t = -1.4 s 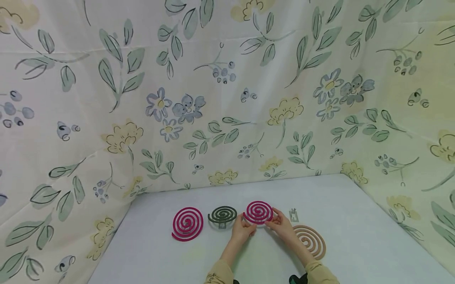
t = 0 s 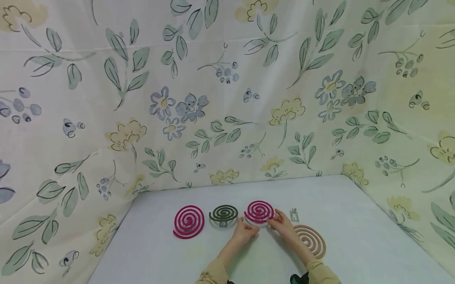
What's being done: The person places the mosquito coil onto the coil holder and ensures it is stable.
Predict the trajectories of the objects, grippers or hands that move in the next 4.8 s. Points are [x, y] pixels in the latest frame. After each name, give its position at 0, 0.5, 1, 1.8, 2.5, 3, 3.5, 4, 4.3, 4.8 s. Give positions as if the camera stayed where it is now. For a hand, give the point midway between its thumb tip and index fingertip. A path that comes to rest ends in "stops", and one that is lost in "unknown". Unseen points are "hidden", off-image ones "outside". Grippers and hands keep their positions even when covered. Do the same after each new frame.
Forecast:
left hand: [250, 225] [253, 231] [266, 244] [285, 245] [291, 243] [291, 243] [290, 242] [289, 242] stops
right hand: [272, 217] [277, 221] [279, 224] [317, 225] [322, 237] [322, 241] [321, 242] [319, 241] [319, 241] [315, 244]

